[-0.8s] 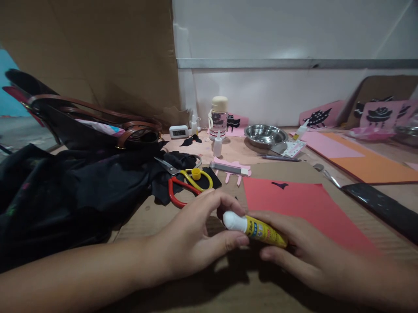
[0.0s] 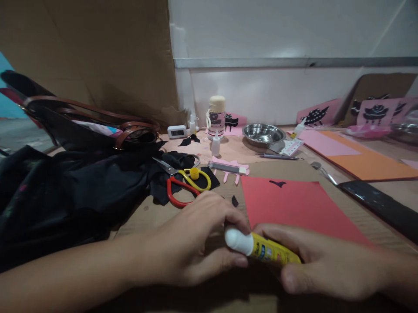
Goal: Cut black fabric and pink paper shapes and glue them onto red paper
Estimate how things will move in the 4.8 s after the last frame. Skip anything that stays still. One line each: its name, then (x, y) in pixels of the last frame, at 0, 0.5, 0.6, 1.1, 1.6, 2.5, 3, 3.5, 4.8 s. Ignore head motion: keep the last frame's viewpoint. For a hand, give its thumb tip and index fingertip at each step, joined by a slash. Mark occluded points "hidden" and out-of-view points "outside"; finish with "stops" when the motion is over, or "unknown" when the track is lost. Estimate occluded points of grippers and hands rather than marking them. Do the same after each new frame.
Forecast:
yellow and white glue stick: (261, 249) (282, 274) (273, 279) (280, 289) (272, 291) (261, 272) (259, 272) (273, 259) (268, 203)
small leaf-shaped cutout, black on one side and pink on the other: hidden (231, 228) (229, 228) (230, 228) (229, 228) (228, 223) (230, 222) (234, 223) (241, 222)
left hand: (243, 257)/(243, 230) (227, 232)/(245, 220) (228, 237)/(242, 216) (223, 215)/(228, 211) (228, 236)/(229, 228) (223, 224)/(219, 223) (219, 228)/(227, 227) (225, 215)/(231, 217) (230, 223)/(239, 222)
right hand: (272, 290)/(242, 255) (264, 259)/(247, 249) (264, 264)/(244, 250) (263, 264)/(254, 261) (259, 260)/(246, 256) (264, 249)/(250, 247) (261, 246)/(247, 243) (256, 249)/(255, 245) (243, 222)/(252, 228)

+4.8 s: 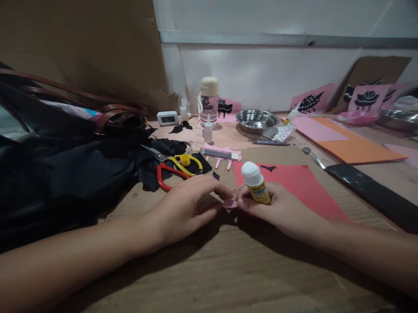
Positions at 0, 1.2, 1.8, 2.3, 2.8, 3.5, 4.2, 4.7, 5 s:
yellow and white glue stick: (257, 185) (248, 200) (239, 187) (246, 180) (246, 183) (249, 183) (236, 207) (237, 196) (236, 207)
small leaf-shaped cutout, black on one side and pink on the other: (230, 203) (225, 218) (222, 216) (220, 211) stops
left hand: (219, 205)/(229, 204) (223, 210)/(221, 209) (234, 276)/(237, 231) (230, 262)/(231, 220) (227, 260)/(229, 222) (225, 258)/(227, 222) (227, 259)/(226, 228) (220, 254)/(230, 223) (216, 259)/(229, 230)
right hand: (233, 204)/(241, 209) (233, 217)/(236, 204) (241, 193)/(225, 180) (244, 187)/(236, 177) (238, 189)/(239, 184) (246, 192)/(235, 179) (238, 214)/(229, 211) (245, 203)/(231, 196) (237, 213)/(229, 210)

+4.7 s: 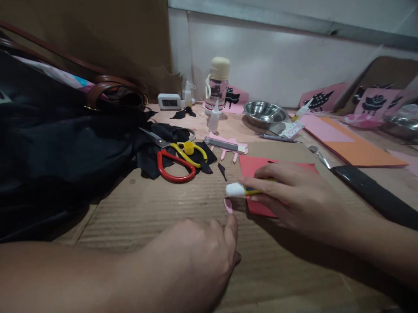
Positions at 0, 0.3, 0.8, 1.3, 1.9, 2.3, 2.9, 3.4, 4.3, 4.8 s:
yellow and white glue stick: (247, 190) (244, 202) (248, 198) (241, 193) (241, 197) (243, 203) (245, 205) (244, 206) (248, 208) (247, 213)
left hand: (224, 249)/(235, 218) (220, 254)/(233, 224) (228, 254)/(234, 219) (225, 251)/(234, 218) (233, 253)/(234, 220) (231, 255)/(233, 221) (215, 224)/(214, 222) (211, 199)/(219, 204) (214, 203)/(221, 203) (212, 203)/(216, 206)
right hand: (256, 198)/(239, 191) (246, 208)/(236, 205) (255, 201)/(240, 193) (250, 201)/(237, 192) (251, 207)/(240, 199) (247, 209)/(238, 199) (251, 210)/(241, 205) (255, 210)/(238, 203) (262, 212)/(249, 208) (255, 220)/(242, 213)

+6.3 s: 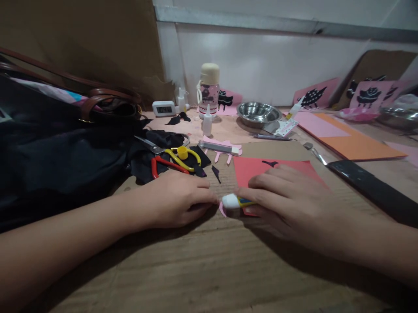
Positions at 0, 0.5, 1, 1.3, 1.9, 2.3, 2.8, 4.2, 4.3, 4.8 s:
left hand: (210, 205)/(215, 208) (205, 229)/(211, 227) (203, 253)/(229, 222) (205, 253)/(229, 221) (206, 253)/(228, 222) (204, 251)/(229, 220) (210, 250)/(229, 219) stops
right hand: (248, 212)/(246, 206) (247, 216)/(241, 213) (247, 217)/(241, 214) (248, 218)/(242, 217) (243, 213)/(239, 207) (245, 208)/(233, 200) (244, 209)/(235, 203) (242, 211)/(240, 209) (243, 205)/(239, 204) (242, 209)/(238, 207)

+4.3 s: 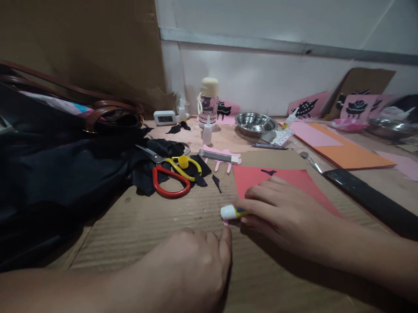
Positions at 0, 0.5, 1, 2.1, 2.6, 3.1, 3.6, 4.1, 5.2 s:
yellow and white glue stick: (239, 212) (241, 215) (241, 217) (244, 202) (242, 213) (241, 220) (244, 232) (239, 229) (251, 216)
left hand: (214, 265)/(230, 231) (212, 265)/(229, 231) (209, 263)/(229, 231) (205, 263)/(230, 232) (205, 250)/(216, 241) (216, 215)/(220, 214) (215, 213)/(220, 212) (210, 209)/(218, 213) (216, 217)/(218, 217)
right hand: (245, 216)/(240, 214) (244, 221)/(239, 218) (246, 221)/(240, 218) (250, 207)/(243, 204) (245, 219)/(243, 217) (248, 226)/(244, 222) (250, 236)/(243, 232) (250, 231)/(241, 233) (257, 223)/(243, 213)

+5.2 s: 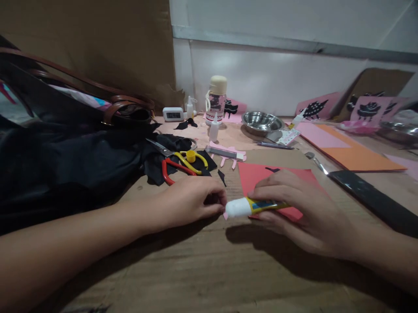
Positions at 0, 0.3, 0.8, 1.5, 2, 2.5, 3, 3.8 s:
yellow and white glue stick: (255, 206) (261, 187) (234, 181) (243, 186) (241, 188) (268, 158) (255, 186) (246, 207)
left hand: (221, 208)/(223, 207) (217, 199)/(223, 202) (241, 189)/(245, 186) (251, 182)/(239, 178) (245, 187)/(228, 183) (212, 246)/(218, 244) (205, 251)/(229, 227) (221, 252)/(225, 232)
right hand: (260, 213)/(247, 203) (264, 190)/(249, 177) (238, 181)/(223, 170) (251, 182)/(228, 189) (240, 210)/(231, 190) (263, 164)/(255, 168) (251, 189)/(241, 179) (242, 212)/(233, 207)

